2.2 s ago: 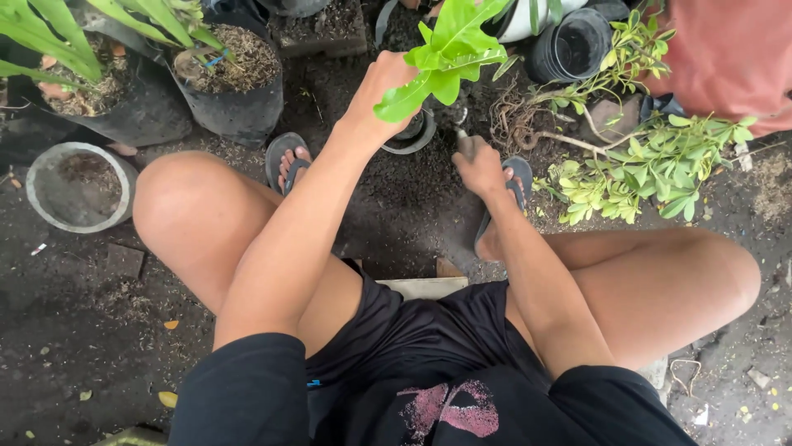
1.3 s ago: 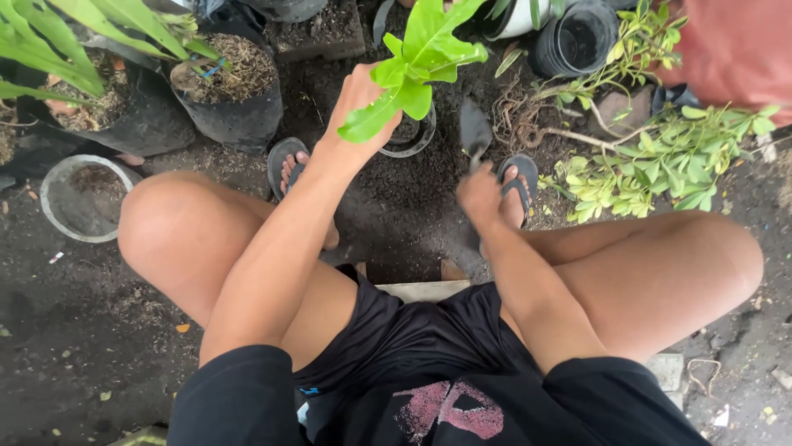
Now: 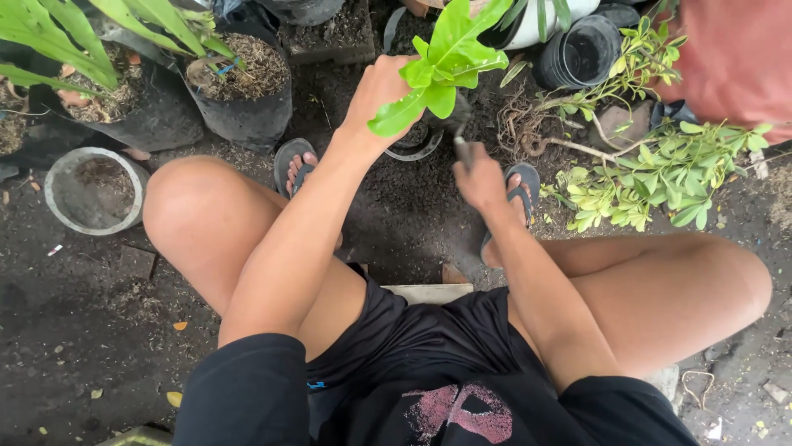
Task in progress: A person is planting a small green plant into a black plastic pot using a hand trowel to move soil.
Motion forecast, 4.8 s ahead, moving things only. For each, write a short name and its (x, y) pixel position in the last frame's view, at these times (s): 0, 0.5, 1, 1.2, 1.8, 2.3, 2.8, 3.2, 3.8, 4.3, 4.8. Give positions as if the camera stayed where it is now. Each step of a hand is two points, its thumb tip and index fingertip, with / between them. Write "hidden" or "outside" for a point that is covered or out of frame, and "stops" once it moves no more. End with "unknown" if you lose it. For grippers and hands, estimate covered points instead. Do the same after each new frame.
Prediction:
metal hand trowel: (459, 134) (442, 135) (479, 137) (445, 154) (475, 131) (447, 130) (456, 107) (455, 99) (463, 156) (413, 260) (418, 195)
right hand: (462, 164)/(466, 153) (456, 149)/(459, 160) (473, 166)/(483, 167) (442, 179)/(452, 177) (474, 159)/(476, 156) (451, 147)/(454, 128) (457, 115)/(463, 124) (460, 113)/(463, 128) (478, 170)/(483, 185) (437, 247)/(448, 256) (434, 196)/(438, 201)

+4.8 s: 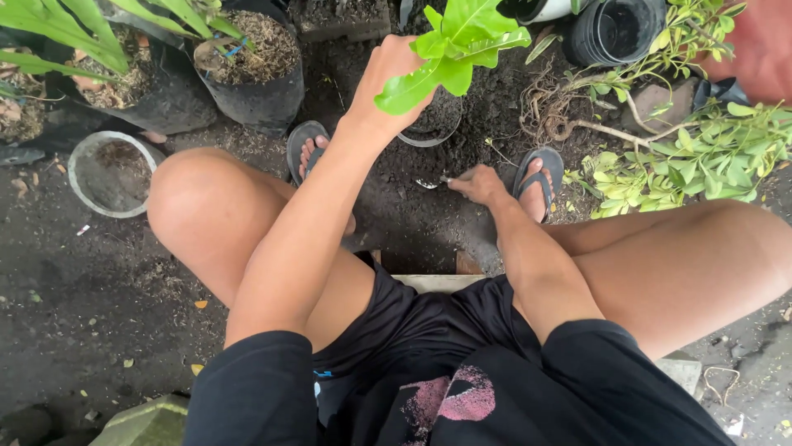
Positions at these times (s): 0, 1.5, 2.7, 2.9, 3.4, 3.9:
small green leafy plant: (453, 50) (466, 33) (461, 39) (455, 38) (463, 32) (470, 31)
metal hand trowel: (433, 182) (475, 213) (438, 187) (436, 172) (453, 177) (457, 132)
left hand: (421, 70)/(414, 86) (448, 57)/(442, 77) (439, 57)/(433, 80) (431, 59)/(427, 83) (442, 56)/(437, 73) (447, 54)/(436, 75)
right hand: (449, 183)/(454, 188) (508, 213)/(509, 214) (416, 199)/(422, 200) (415, 167)/(407, 173) (447, 190)/(445, 191) (445, 175)/(452, 158)

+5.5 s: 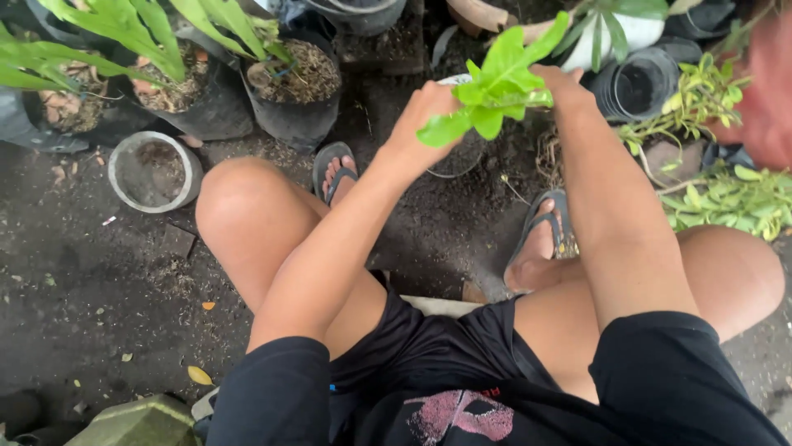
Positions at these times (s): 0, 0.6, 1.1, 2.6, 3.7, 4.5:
metal hand trowel: (460, 82) (510, 135) (411, 239) (427, 219) (432, 184) (433, 212)
left hand: (455, 115)/(448, 124) (450, 115)/(446, 122) (458, 110)/(455, 133) (474, 104)/(463, 124) (485, 107)/(483, 118) (475, 107)/(468, 125)
right hand: (528, 81)/(561, 69) (525, 143)/(527, 157) (430, 242)/(437, 237) (445, 222)/(447, 219) (433, 210)/(444, 213) (443, 231)/(447, 228)

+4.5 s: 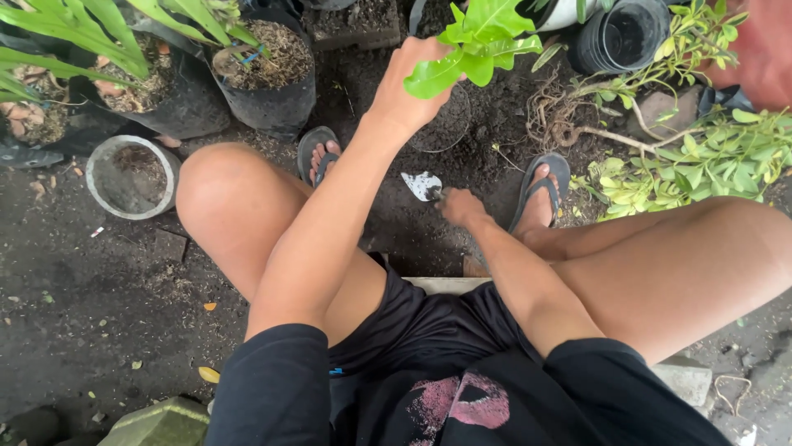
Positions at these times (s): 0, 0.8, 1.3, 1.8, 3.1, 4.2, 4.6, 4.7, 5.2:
small green leafy plant: (478, 45) (485, 44) (484, 42) (479, 47) (483, 77) (485, 76) (466, 51) (463, 52) (452, 53)
metal hand trowel: (427, 188) (420, 173) (413, 152) (434, 157) (474, 129) (467, 131) (459, 116) (467, 102) (476, 85)
small black plastic pot with soil: (437, 120) (437, 120) (437, 120) (437, 120) (437, 120) (434, 124) (426, 102) (425, 105) (419, 98)
left hand: (457, 70)/(451, 90) (468, 66)/(468, 77) (464, 67)/(462, 82) (462, 75)/(464, 86) (451, 82)/(444, 110) (455, 85)/(440, 107) (436, 69)/(425, 83) (434, 62)/(428, 83) (422, 70)/(427, 84)
right hand: (438, 206)/(442, 203) (439, 189)/(433, 190) (418, 180)/(418, 176) (451, 183)/(451, 175) (475, 132)/(484, 140) (456, 132)/(466, 131) (442, 116)/(451, 115) (442, 116)/(452, 117) (474, 97)/(487, 104)

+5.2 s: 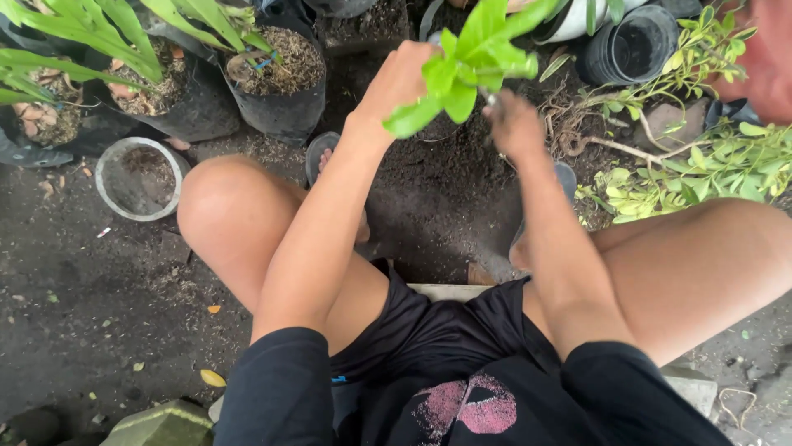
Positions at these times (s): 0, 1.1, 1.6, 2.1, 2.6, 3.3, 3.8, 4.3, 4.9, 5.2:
small green leafy plant: (468, 67) (461, 36) (459, 16) (451, 16) (450, 22) (455, 34) (449, 35) (463, 38) stops
metal hand trowel: (488, 97) (468, 83) (438, 124) (432, 174) (437, 148) (425, 228) (428, 211) (431, 198) (438, 187) (440, 170)
left hand: (438, 83)/(443, 96) (432, 59)/(430, 78) (443, 45)/(445, 36) (438, 46)/(435, 51) (438, 47)/(443, 43) (442, 54)/(447, 50) (440, 52)/(445, 50) (448, 52)/(453, 52) (447, 50)/(453, 50) (449, 50)/(454, 44)
right hand: (485, 109)/(498, 115) (489, 93)/(490, 88) (448, 177)/(438, 155) (464, 188)/(463, 178) (458, 169)/(461, 162) (444, 237)/(451, 244) (447, 225)/(445, 227) (440, 206)/(440, 206) (455, 203)/(453, 194) (464, 175)/(461, 178)

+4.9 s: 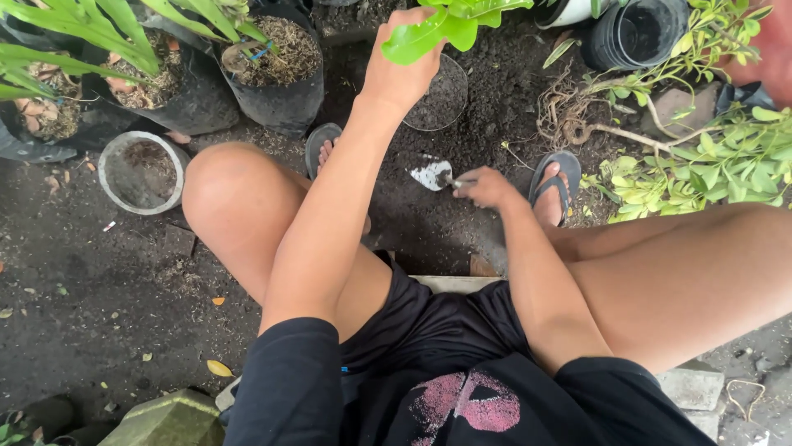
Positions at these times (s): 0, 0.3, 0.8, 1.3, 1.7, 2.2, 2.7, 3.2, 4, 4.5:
small green leafy plant: (455, 15) (458, 18) (456, 14) (460, 11) (457, 19) (482, 28) (491, 26) (491, 7) (462, 1) (469, 37)
metal hand trowel: (438, 177) (438, 159) (454, 154) (449, 131) (472, 85) hidden hidden hidden (486, 59) (465, 100)
left hand: (442, 34)/(448, 35) (444, 35)/(450, 29) (441, 37)/(448, 33) (444, 34)/(452, 32) (440, 38)/(449, 41) (432, 55)/(438, 74) (444, 53)/(441, 69) (459, 33)/(450, 54) (446, 30)/(447, 45) (436, 46)/(427, 72)
right hand: (454, 193)/(453, 184) (463, 165)/(460, 168) (474, 148)/(464, 165) (474, 150)/(478, 143) (495, 111)/(492, 109) (495, 67)/(507, 96) (472, 58)/(481, 68) (478, 64)/(478, 65) (493, 81)/(500, 90) (477, 116)/(482, 116)

